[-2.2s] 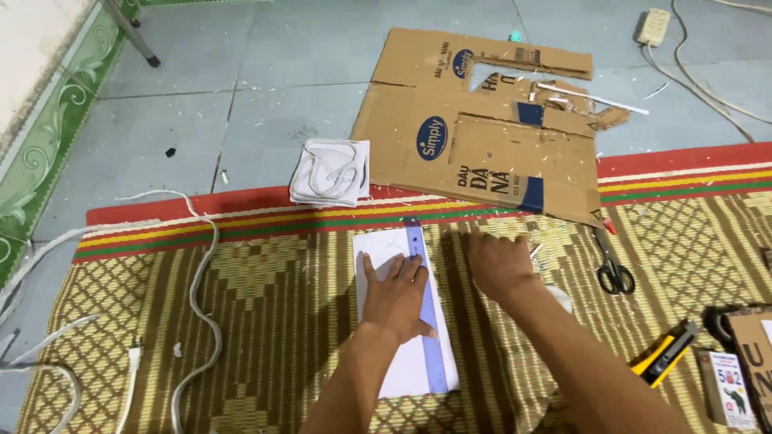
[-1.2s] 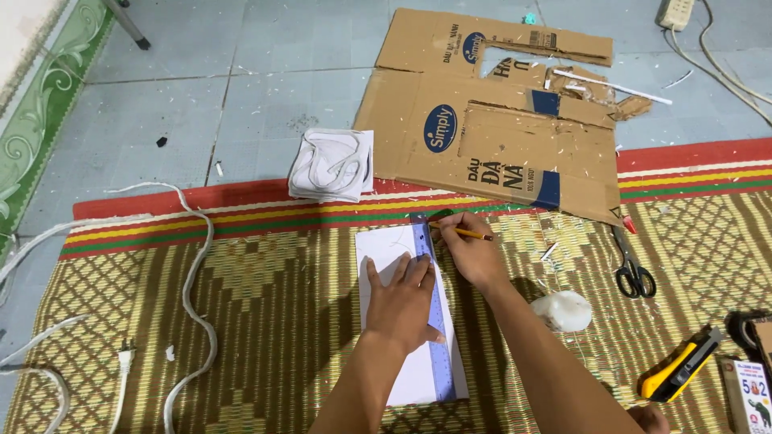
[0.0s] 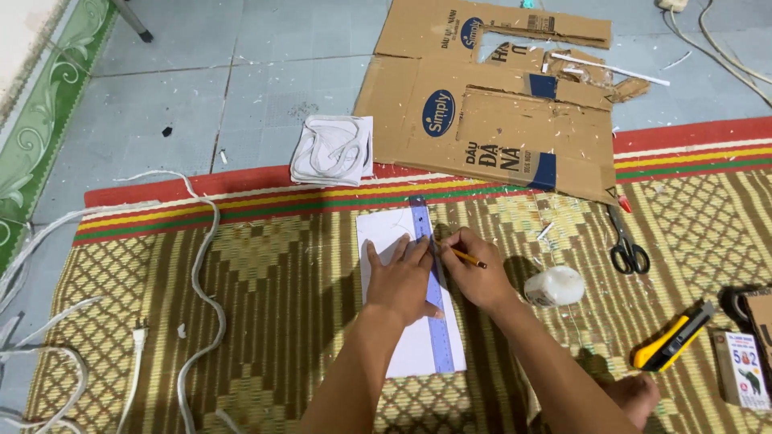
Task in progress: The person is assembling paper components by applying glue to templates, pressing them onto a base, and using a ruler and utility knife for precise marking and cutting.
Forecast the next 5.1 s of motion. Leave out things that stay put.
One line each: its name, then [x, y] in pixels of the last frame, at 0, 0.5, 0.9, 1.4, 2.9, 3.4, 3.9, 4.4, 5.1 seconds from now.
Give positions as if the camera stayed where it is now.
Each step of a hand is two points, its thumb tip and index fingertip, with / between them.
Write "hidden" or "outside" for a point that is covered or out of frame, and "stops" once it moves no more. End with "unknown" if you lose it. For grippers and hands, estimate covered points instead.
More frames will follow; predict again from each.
orange pencil: [464, 256] [479, 313] [482, 357] [491, 417] [472, 356] [471, 343] stops
yellow and black utility knife: [673, 338] [673, 338] [673, 338] [673, 338] [673, 338] [673, 338] [666, 336] [551, 284] [464, 275]
left hand: [437, 312]/[427, 253] [432, 310]/[430, 252] [435, 316]/[429, 250] [435, 319]/[429, 252] [432, 328]/[428, 256] [427, 327]/[426, 253] [432, 330]/[427, 255] [429, 326]/[424, 255] [428, 325]/[421, 257]
right hand: [443, 248]/[447, 251] [454, 304]/[456, 308] [459, 344]/[461, 346] [473, 409]/[471, 398] [485, 403]/[464, 351] [584, 358]/[572, 336] [661, 337]/[708, 346] [542, 302]/[543, 291] [460, 299]/[446, 292]

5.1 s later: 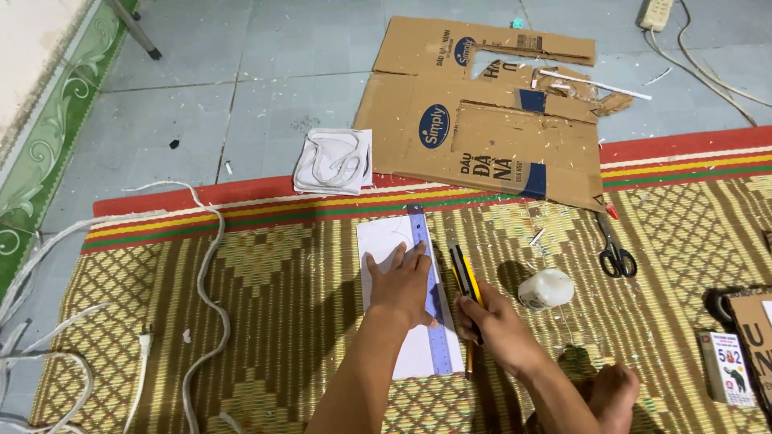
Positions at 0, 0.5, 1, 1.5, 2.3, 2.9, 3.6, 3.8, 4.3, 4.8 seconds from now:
yellow and black utility knife: [466, 277] [448, 247] [440, 230] [433, 231] [450, 244] [451, 237] [459, 297] stops
left hand: [431, 327]/[423, 261] [432, 323]/[427, 264] [431, 321]/[426, 260] [424, 317]/[427, 256] [426, 323]/[427, 254] [436, 328]/[424, 239] stops
right hand: [462, 300]/[449, 294] [451, 266]/[457, 247] [447, 243]/[452, 234] [438, 245]/[448, 235] [449, 261]/[454, 253] [453, 255]/[455, 244] [437, 331]/[460, 318] [442, 329]/[459, 319] stops

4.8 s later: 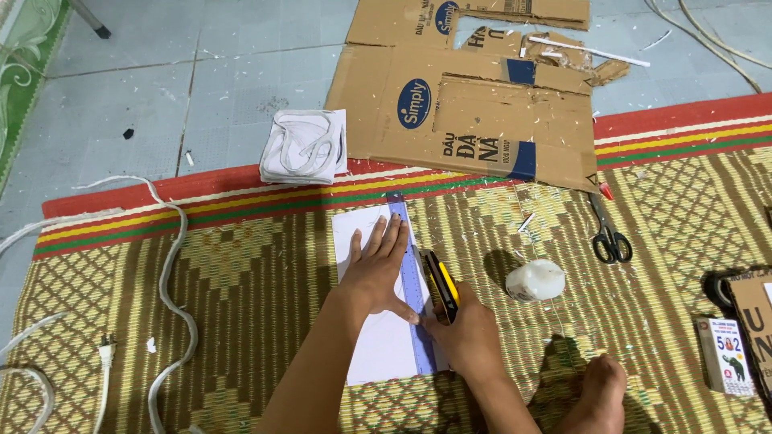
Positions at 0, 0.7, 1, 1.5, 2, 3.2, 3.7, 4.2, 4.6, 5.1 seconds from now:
yellow and black utility knife: [440, 286] [441, 285] [439, 285] [442, 284] [442, 286] [438, 283] [439, 283] [444, 250] [419, 215] [409, 214]
right hand: [428, 325]/[443, 306] [431, 324]/[444, 312] [430, 323]/[444, 310] [431, 324]/[445, 311] [430, 324]/[444, 309] [431, 328]/[443, 310] [431, 328]/[443, 311] [438, 263]/[449, 257] [424, 229]/[433, 216] [419, 231]/[428, 218]

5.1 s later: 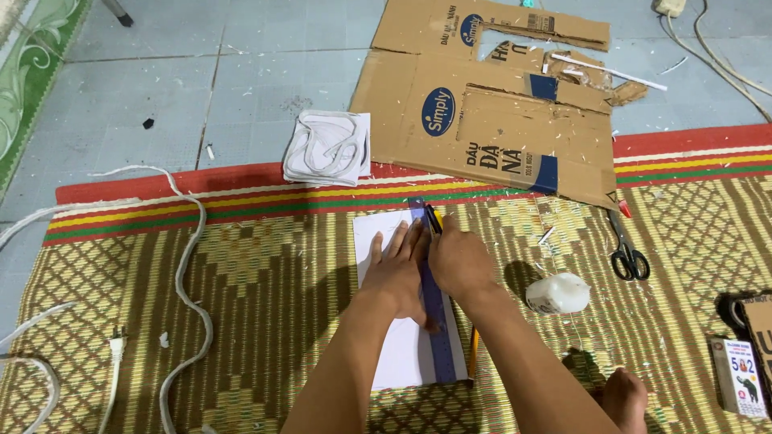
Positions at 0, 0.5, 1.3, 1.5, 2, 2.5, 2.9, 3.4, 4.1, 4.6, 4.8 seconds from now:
yellow and black utility knife: [433, 221] [431, 220] [434, 230] [446, 247] [495, 318] [495, 321] [462, 366] [457, 366] [494, 305] [456, 241] [480, 245]
translucent blue ruler: [432, 292] [432, 292] [432, 292] [432, 292] [427, 297] [401, 315] [377, 306] [347, 289] [261, 259] [247, 329] [244, 307]
white sheet with pencil outline: [408, 299] [408, 299] [408, 299] [408, 299] [406, 308] [389, 331] [391, 333] [387, 335] [403, 336] [401, 335] [408, 334]
left hand: [431, 325]/[424, 235] [413, 311]/[427, 232] [415, 314]/[426, 233] [425, 323]/[425, 233] [428, 339]/[417, 243] [406, 353]/[391, 288] [383, 341]/[348, 285] [361, 328]/[319, 303] [294, 312]/[299, 317] [316, 336]/[314, 329] [315, 336]/[314, 330]
right hand: [444, 239]/[451, 226] [441, 249]/[450, 227] [445, 261]/[452, 235] [450, 272]/[461, 252] [473, 333]/[477, 333] [492, 344]/[504, 333] [442, 404]/[467, 366] [438, 402]/[456, 384] [484, 336]/[491, 339] [451, 278]/[450, 265] [471, 281]/[472, 274]

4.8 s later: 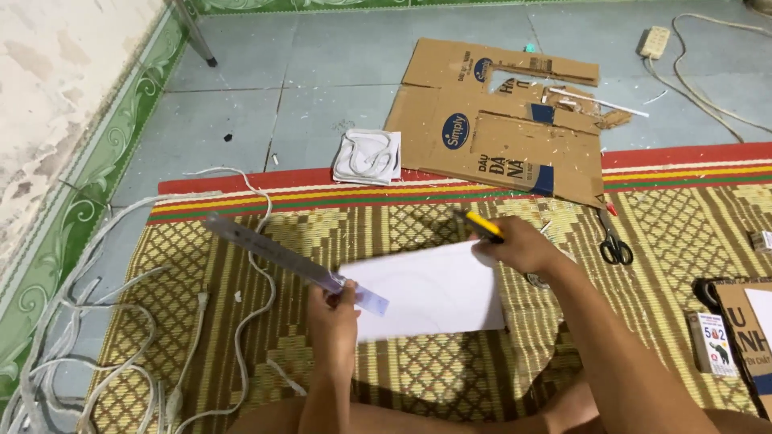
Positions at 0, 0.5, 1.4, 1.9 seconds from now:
yellow and black utility knife: [482, 225] [478, 336] [472, 326] [473, 323]
translucent blue ruler: [297, 263] [371, 284] [402, 277] [421, 296]
white sheet with pencil outline: [425, 291] [412, 311] [402, 301] [399, 301]
left hand: [350, 289]/[348, 287] [388, 312]/[379, 298] [421, 298]/[395, 268] [425, 329]/[418, 288]
right hand: [476, 254]/[477, 251] [464, 357]/[464, 351] [461, 346]/[460, 344] [459, 342]/[461, 338]

